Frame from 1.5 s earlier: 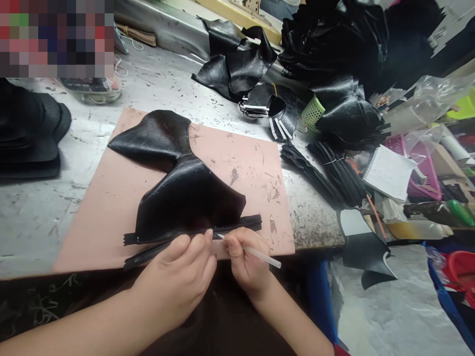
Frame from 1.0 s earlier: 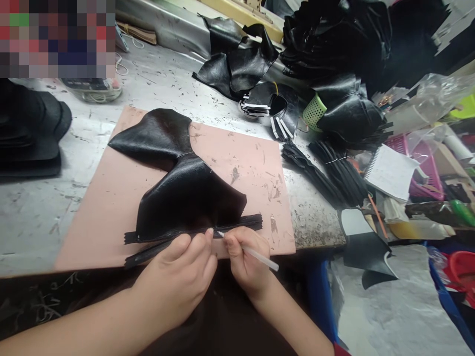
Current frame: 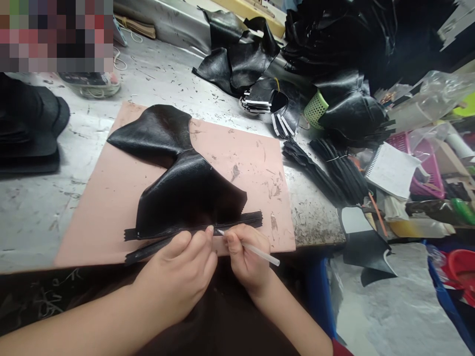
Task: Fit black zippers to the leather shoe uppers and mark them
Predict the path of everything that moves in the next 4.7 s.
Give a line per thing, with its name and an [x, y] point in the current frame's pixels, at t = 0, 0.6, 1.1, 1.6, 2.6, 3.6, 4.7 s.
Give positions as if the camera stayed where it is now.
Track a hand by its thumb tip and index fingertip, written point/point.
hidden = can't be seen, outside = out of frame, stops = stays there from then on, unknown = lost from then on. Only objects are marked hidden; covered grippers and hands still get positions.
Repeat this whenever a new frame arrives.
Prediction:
black leather shoe upper: [183, 173] [184, 174] [177, 175] [154, 263] [149, 236] [234, 328] [224, 327]
black zipper: [204, 228] [211, 230] [163, 247] [134, 225] [32, 146] [230, 247] [211, 251]
silver marking pen: [251, 248] [302, 242] hidden hidden hidden hidden hidden
left hand: [205, 263]/[210, 250] [199, 259]/[205, 260] [143, 214]/[135, 197] [82, 320]/[98, 286] [25, 157]/[39, 149] [213, 262]/[218, 247] [183, 279]/[210, 248]
right hand: [232, 236]/[224, 243] [298, 222]/[289, 236] [179, 256]/[170, 252] unknown

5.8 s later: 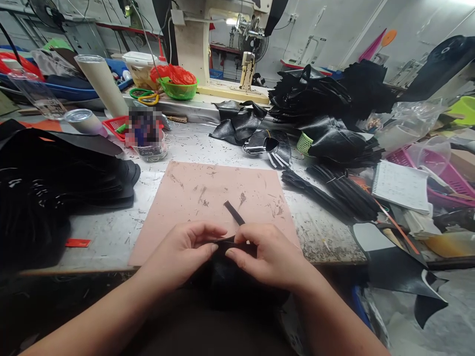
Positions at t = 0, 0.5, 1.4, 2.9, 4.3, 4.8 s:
black leather shoe upper: [236, 281] [232, 277] [235, 277] [247, 272] [248, 263] [247, 263]
black zipper: [228, 240] [229, 238] [234, 235] [246, 234] [252, 227] [250, 227]
left hand: [225, 247]/[228, 237] [221, 250]/[229, 240] [222, 248]/[225, 253] [241, 245]/[233, 250] [246, 234]/[243, 235] [247, 232]/[246, 236]
right hand: [230, 251]/[237, 255] [233, 245]/[238, 250] [238, 246]/[244, 251] [255, 237]/[259, 249] [262, 237]/[269, 241] [257, 233]/[263, 239]

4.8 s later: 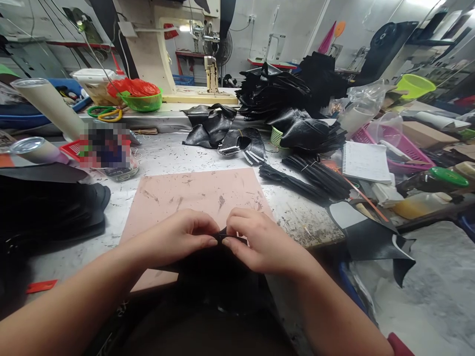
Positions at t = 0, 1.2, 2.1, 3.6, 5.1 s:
black zipper: [220, 235] [222, 236] [218, 230] [216, 224] hidden
left hand: [217, 242]/[218, 245] [220, 244]/[218, 249] [215, 238]/[219, 242] [215, 232]/[216, 239] outside
right hand: [227, 240]/[233, 246] [227, 243]/[233, 245] [224, 235]/[228, 240] [219, 229]/[225, 233] [185, 197]/[180, 194]

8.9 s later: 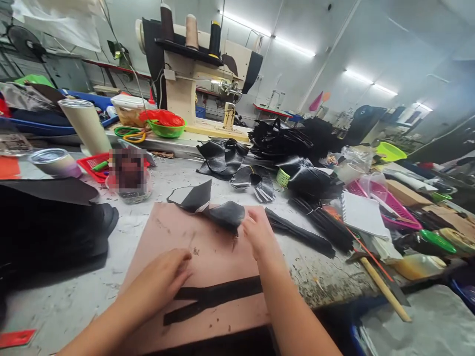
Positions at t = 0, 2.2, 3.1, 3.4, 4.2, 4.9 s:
black leather shoe upper: [219, 210] [225, 259] [217, 255] [217, 254] [213, 253] [209, 248]
black zipper: [215, 294] [195, 317] [211, 307] [215, 305] [221, 302] [225, 297]
left hand: [190, 268]/[192, 260] [172, 348]/[180, 338] [203, 330]/[199, 299] [207, 344]/[205, 297] [215, 341]/[214, 298] [222, 337]/[218, 294]

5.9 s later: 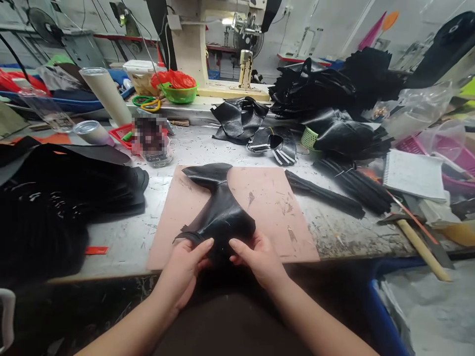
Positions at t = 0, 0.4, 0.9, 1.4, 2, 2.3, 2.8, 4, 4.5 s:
left hand: [216, 236]/[217, 232] [226, 238]/[222, 238] [233, 244]/[224, 232] [236, 247]/[232, 243] [240, 245]/[237, 242] [240, 245]/[236, 240] [238, 248]/[237, 242] [238, 248]/[231, 236] [237, 242]/[232, 239]
right hand: [228, 239]/[231, 234] [233, 245]/[233, 239] [234, 244]/[230, 234] [239, 245]/[238, 247] [247, 249]/[247, 243] [250, 254]/[250, 251] [252, 251]/[253, 247] [248, 250]/[259, 243] [242, 249]/[244, 249]

